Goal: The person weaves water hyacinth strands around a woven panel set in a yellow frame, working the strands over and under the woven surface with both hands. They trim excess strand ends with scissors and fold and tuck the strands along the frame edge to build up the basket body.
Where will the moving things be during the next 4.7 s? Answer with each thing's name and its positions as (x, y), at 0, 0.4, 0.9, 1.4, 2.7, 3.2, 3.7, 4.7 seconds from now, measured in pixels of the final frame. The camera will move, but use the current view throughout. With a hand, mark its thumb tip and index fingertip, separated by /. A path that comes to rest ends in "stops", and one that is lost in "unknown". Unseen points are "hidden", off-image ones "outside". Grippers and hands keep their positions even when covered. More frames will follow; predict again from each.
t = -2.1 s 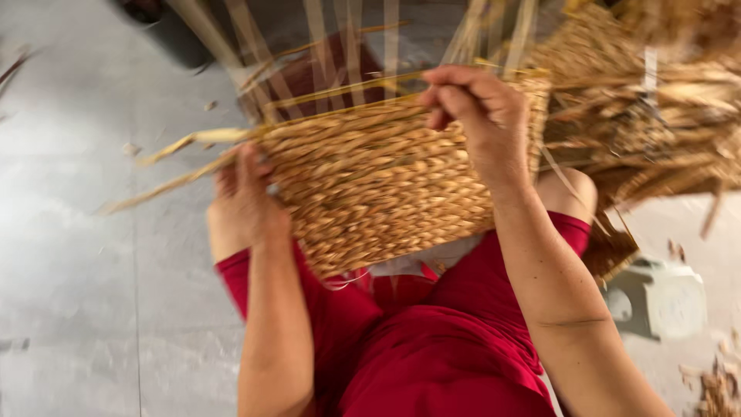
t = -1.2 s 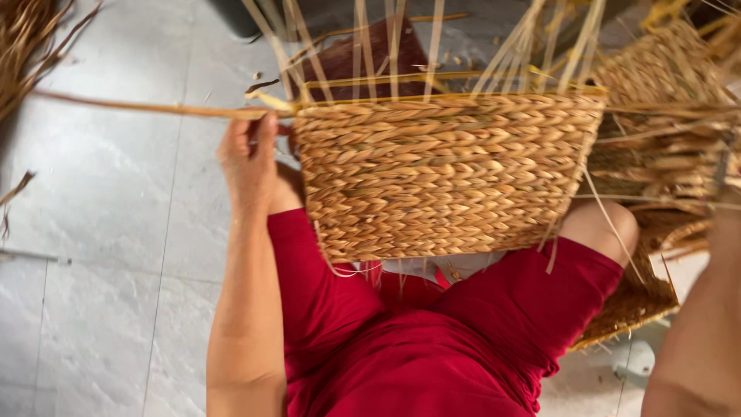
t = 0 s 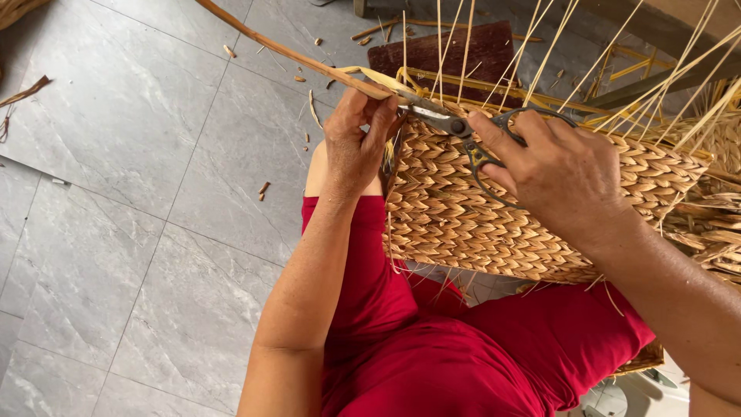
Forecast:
metal scissors with dark handles: (465, 132) (466, 158) hidden hidden hidden outside stops
brown water hyacinth strand: (284, 51) (211, 72) hidden hidden hidden hidden hidden hidden
long pale water hyacinth strand: (373, 76) (373, 78) (363, 80) (319, 67) (232, 214) (593, 122) (445, 179) (368, 140)
left hand: (391, 99)/(390, 93) (338, 81)/(337, 75) (390, 79)/(390, 101) (388, 77)/(380, 83) (398, 103)/(403, 86) (393, 109)/(392, 92) (408, 91)/(409, 82) (413, 104)/(418, 103)
right hand: (485, 180)/(475, 120) (484, 194)/(479, 142) unknown

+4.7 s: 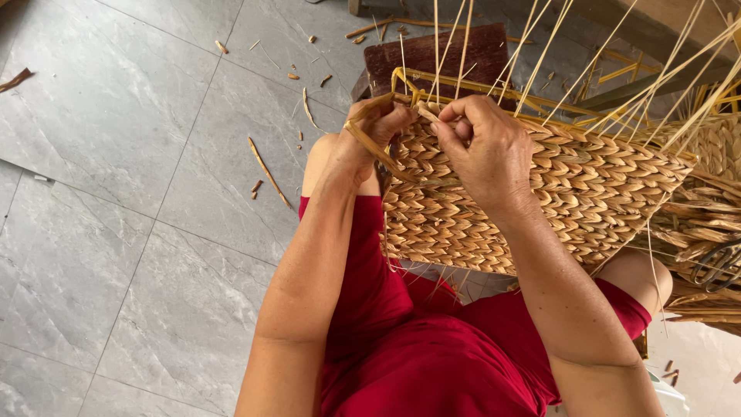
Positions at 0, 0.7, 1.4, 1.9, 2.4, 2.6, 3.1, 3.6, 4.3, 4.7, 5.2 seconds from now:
long pale water hyacinth strand: (368, 142) (371, 142) (363, 144) (357, 144) (347, 153) (344, 156) (331, 146) (315, 130) (346, 89) (376, 97) (398, 103)
left hand: (412, 108)/(416, 107) (402, 103)/(407, 98) (412, 102)/(415, 99) (415, 101)/(415, 102) (393, 92)/(390, 87) (398, 84)/(397, 81) (415, 90)/(415, 85) (398, 88)/(403, 85) (383, 71)/(394, 81) (381, 76)/(394, 87) (393, 105)/(394, 98)
right hand: (439, 124)/(449, 121) (435, 135)/(423, 110) (424, 104)/(432, 107) (427, 108)/(430, 103) (468, 58)/(460, 56) (426, 100)/(410, 94) (423, 106)/(404, 94) (414, 109)/(404, 113) (409, 98)/(406, 96) (421, 108)/(410, 104) (420, 109)/(412, 108)

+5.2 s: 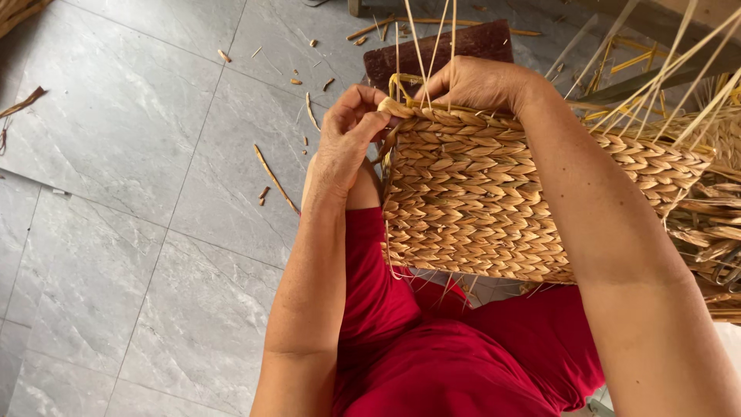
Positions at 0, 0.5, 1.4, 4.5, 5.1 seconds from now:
long pale water hyacinth strand: (393, 108) (417, 108) (409, 100) (443, 53) (431, 45)
left hand: (387, 111)/(387, 104) (406, 121)/(396, 105) (410, 101)/(412, 88) (417, 103)/(416, 114) (412, 104)/(419, 104)
right hand: (416, 113)/(407, 111) (454, 114)/(460, 125) (425, 104)/(406, 94) unknown

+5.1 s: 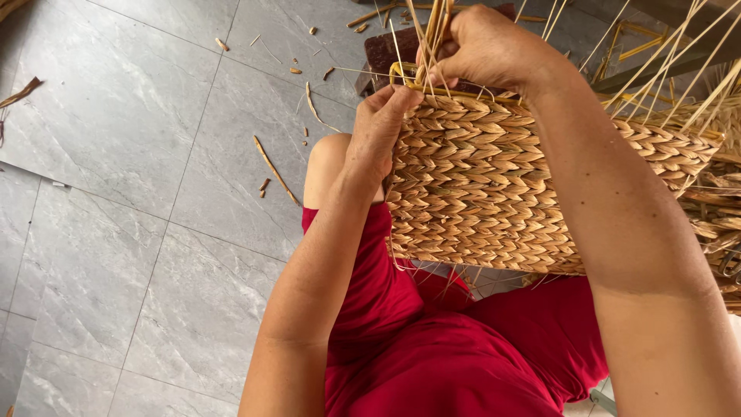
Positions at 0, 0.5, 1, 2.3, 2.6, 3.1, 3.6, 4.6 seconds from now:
long pale water hyacinth strand: (437, 25) (426, 22) (427, 22) (416, 36) (423, 54) (394, 95) (392, 53) (519, 163)
left hand: (416, 89)/(423, 89) (412, 94)/(419, 95) (414, 95)/(397, 89) (414, 99)/(405, 98) (401, 89)/(403, 99) (372, 86)/(377, 92) (415, 104)/(411, 90) (425, 104)/(427, 81)
right hand: (429, 77)/(425, 62) (435, 70)/(435, 61) (412, 82)/(404, 73) (415, 78)/(402, 48) (434, 56)/(430, 27) (414, 99)/(406, 80) (388, 24)/(377, 17) (507, 125)/(507, 124)

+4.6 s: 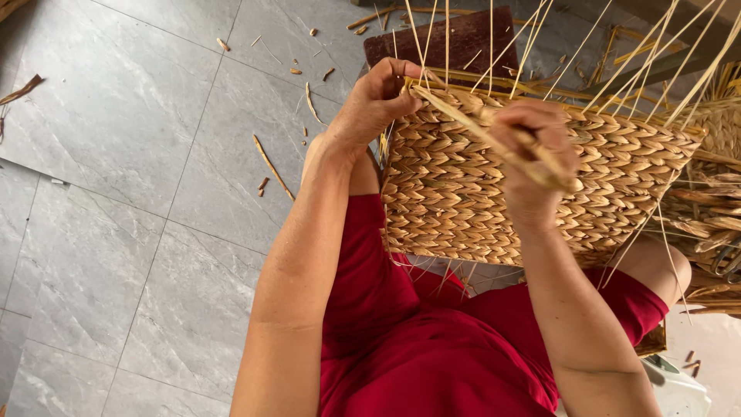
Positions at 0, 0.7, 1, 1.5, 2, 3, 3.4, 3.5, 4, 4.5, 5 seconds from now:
long pale water hyacinth strand: (509, 156) (465, 162) (454, 163) (455, 161) (458, 148) (449, 113) (391, 98) (369, 126) (357, 57) (357, 50) (357, 50)
left hand: (418, 99)/(420, 77) (414, 95)/(416, 76) (391, 91)/(416, 74) (413, 93)/(419, 73) (417, 93)/(419, 77) (413, 98)/(413, 89) (383, 95)/(361, 82) (387, 99)/(376, 91) (411, 67)/(426, 71) (407, 60)/(416, 59) (407, 105)/(406, 103)
right hand: (497, 118)/(497, 117) (437, 134)/(435, 112) (432, 141)/(431, 100) (437, 121)/(432, 94) (429, 117)/(423, 104) (453, 58)/(445, 51) (415, 95)/(394, 86) (412, 106)/(389, 98) (468, 90)/(464, 94) (603, 45)/(586, 53) (680, 159)/(705, 147)

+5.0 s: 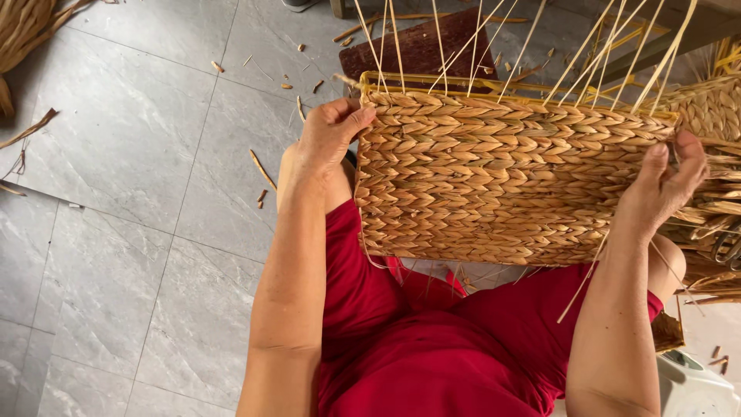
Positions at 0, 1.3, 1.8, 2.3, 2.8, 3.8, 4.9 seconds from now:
woven basket with yellow frame: (504, 180) (464, 176) (494, 187) (508, 185) (513, 181) (509, 186) (494, 184)
metal scissors with dark handles: hidden outside outside (628, 186) (474, 157) (481, 255) (651, 236)
left hand: (373, 107)/(374, 106) (341, 111)/(339, 106) (358, 127)/(345, 110) (401, 132)/(399, 128) (412, 119)/(407, 118) (408, 227)/(406, 222) (362, 116)/(355, 114)
right hand: (657, 140)/(683, 126) outside outside unknown

